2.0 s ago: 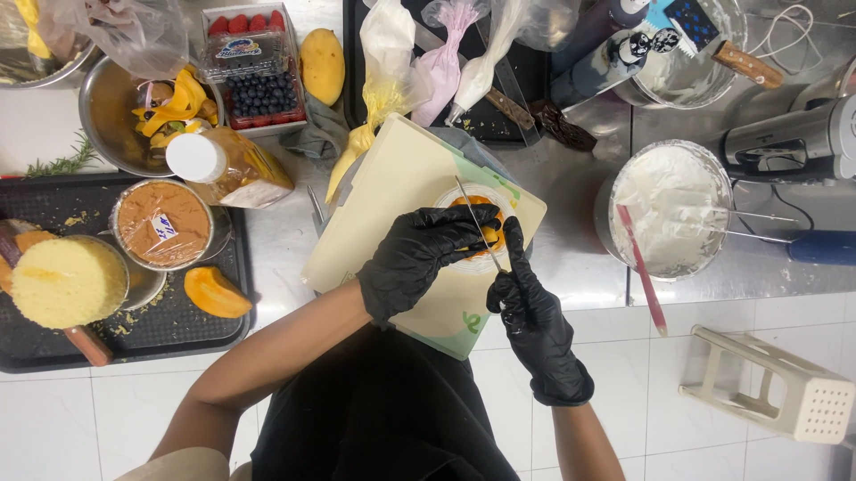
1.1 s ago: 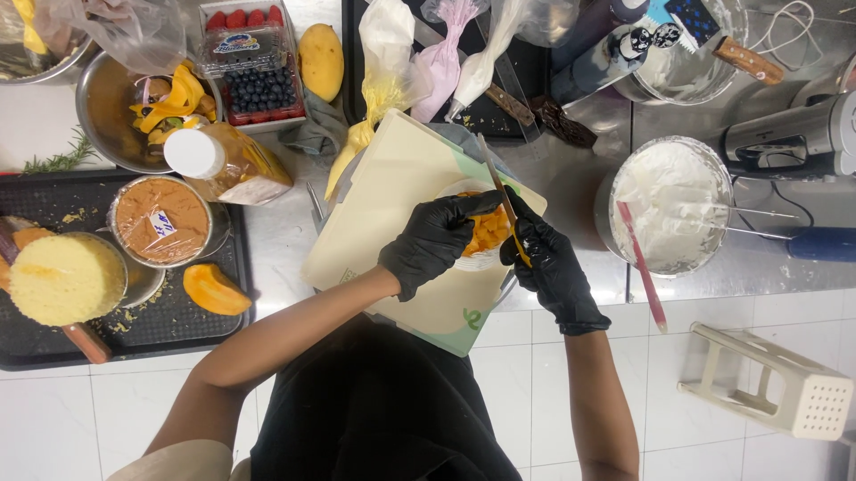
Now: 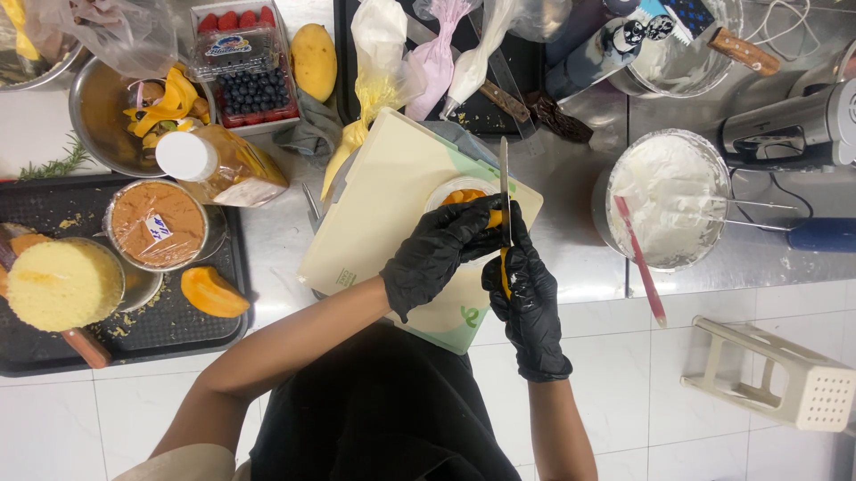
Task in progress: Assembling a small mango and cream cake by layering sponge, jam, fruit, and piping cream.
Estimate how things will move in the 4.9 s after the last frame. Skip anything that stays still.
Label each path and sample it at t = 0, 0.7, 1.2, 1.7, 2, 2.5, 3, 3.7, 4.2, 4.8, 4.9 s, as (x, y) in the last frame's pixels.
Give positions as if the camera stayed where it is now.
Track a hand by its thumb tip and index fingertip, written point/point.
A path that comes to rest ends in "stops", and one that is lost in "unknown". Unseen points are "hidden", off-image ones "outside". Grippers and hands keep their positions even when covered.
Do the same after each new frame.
yellow-handled knife: (506, 218) (484, 212) (513, 195) (499, 197) (518, 232) (537, 256) (517, 243) (263, 324) (132, 235) stops
left hand: (482, 219)/(502, 202) (479, 228)/(495, 208) (457, 211)/(474, 176) (472, 212)/(478, 202) (433, 232)/(464, 208) (392, 221)/(402, 190) (364, 241)/(372, 209) (58, 337)/(21, 315) (86, 318)/outside (185, 317)/(191, 289) (235, 311)/(250, 283)
right hand: (513, 255)/(512, 216) (490, 257)/(505, 213) (529, 244)/(523, 206) (497, 239)/(515, 188) (530, 268)/(539, 229) (570, 276)/(562, 249) (550, 262)/(542, 237) (320, 349)/(283, 314) (191, 271)/(153, 234) (303, 435)/(271, 360) (547, 143)/(513, 126)

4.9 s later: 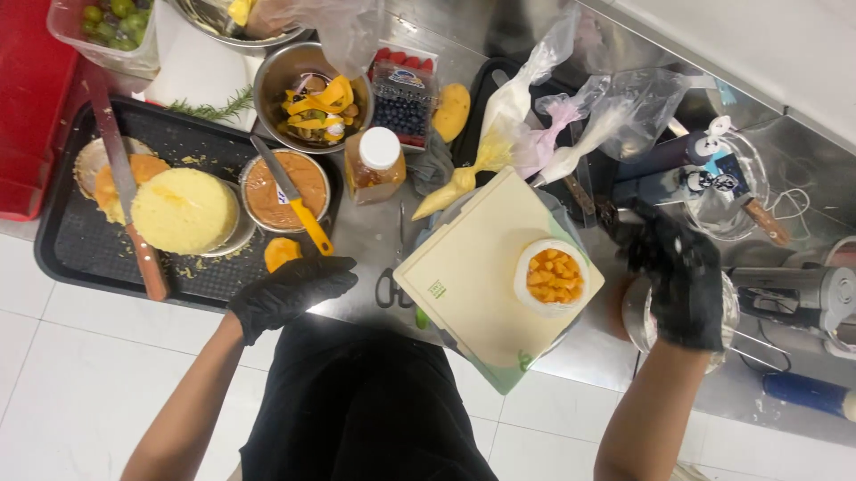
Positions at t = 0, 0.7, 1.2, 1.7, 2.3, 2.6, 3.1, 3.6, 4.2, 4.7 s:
piping bag of white cream: (583, 144) (598, 126) (646, 243) (597, 267) (602, 283) (599, 253) (681, 298) (614, 277) (604, 293) (665, 292)
square cream and green cake board: (499, 277) (476, 276) (465, 266) (465, 262) (469, 258) (465, 257) (472, 258) stops
small mango and cream cake: (552, 275) (526, 266) (517, 266) (518, 272) (515, 275) (512, 275) (511, 281) (506, 285) stops
left hand: (340, 283)/(352, 266) (353, 290)/(404, 294) (353, 292)/(373, 283) (401, 308)/(390, 285) (401, 310)/(384, 271) (386, 303)/(387, 282) (382, 297)/(386, 274) (381, 291)/(380, 275) (384, 299)/(387, 276) (384, 300)/(387, 280)
right hand: (659, 232)/(625, 215) (558, 143)/(559, 132) (632, 229)/(620, 224) (581, 238)/(553, 257) (560, 266)/(554, 265) (568, 248)/(560, 253) (688, 294)/(646, 273) (577, 276)/(562, 284) (566, 297)/(571, 287) (638, 288)/(632, 284)

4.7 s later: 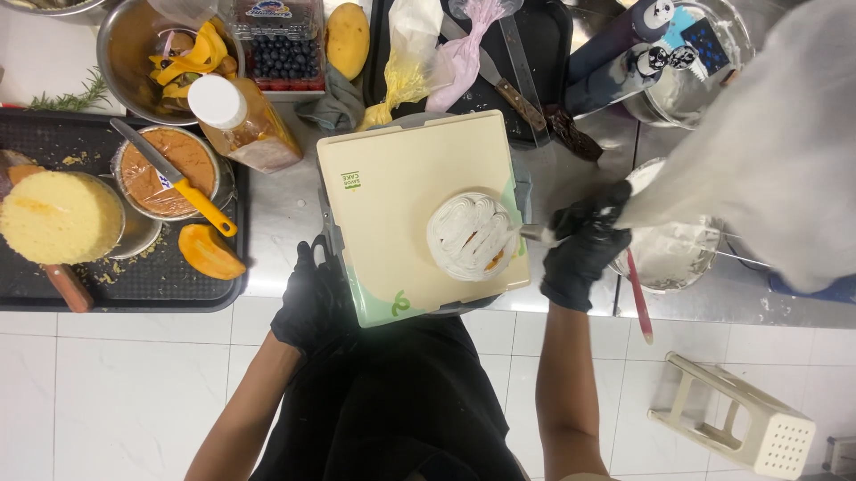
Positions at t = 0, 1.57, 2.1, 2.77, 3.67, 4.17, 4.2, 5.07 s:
piping bag of white cream: (635, 214) (608, 61) (533, 22) (521, 53) stops
round yellow sponge layer: (59, 216) (59, 216) (51, 237) (75, 218) (471, 249) (486, 268) (484, 268) (477, 248)
small mango and cream cake: (471, 237) (460, 253) (475, 245) (475, 245) hidden hidden hidden hidden
left hand: (330, 275)/(327, 253) (281, 251)/(333, 243) (16, 268)/(18, 267) (48, 231)/(15, 227) (454, 252)/(443, 214) (498, 285)/(523, 221) (503, 289)/(533, 225) (504, 304)/(537, 256)
right hand: (606, 213)/(602, 207) (599, 78)/(586, 61) (510, 43)/(509, 55) (584, 139)/(567, 131) (518, 267)/(523, 238) (520, 268)/(527, 240) (526, 266)/(531, 240) (574, 267)/(572, 245)

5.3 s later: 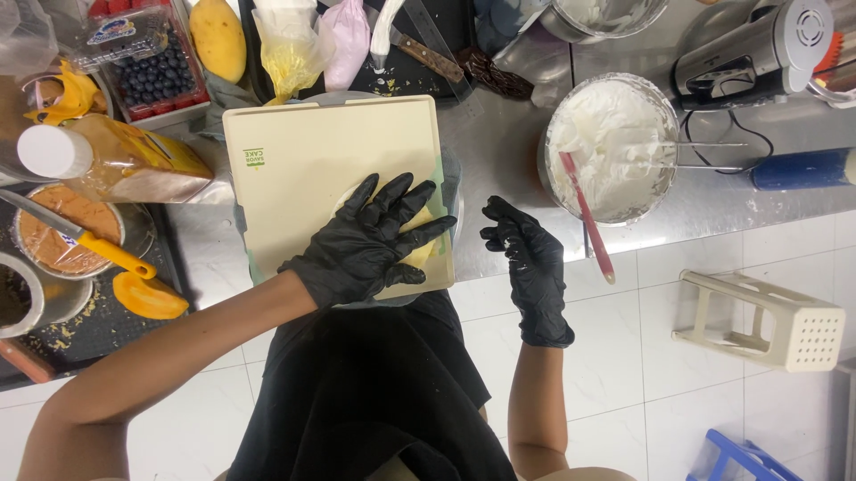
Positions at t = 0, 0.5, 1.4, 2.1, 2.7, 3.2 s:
round yellow sponge layer: (389, 227) (382, 224) (367, 223) (340, 240) (336, 236) (323, 240)
left hand: (424, 282)/(447, 218) (433, 251)/(444, 199) (429, 249)/(430, 183) (355, 213)/(340, 150) (353, 254)/(359, 219) (350, 257)/(350, 226)
right hand: (505, 225)/(498, 202) (515, 227)/(506, 206) (512, 226)/(502, 206) (477, 238)/(474, 209) (380, 258)/(384, 204) (390, 251)/(390, 201)

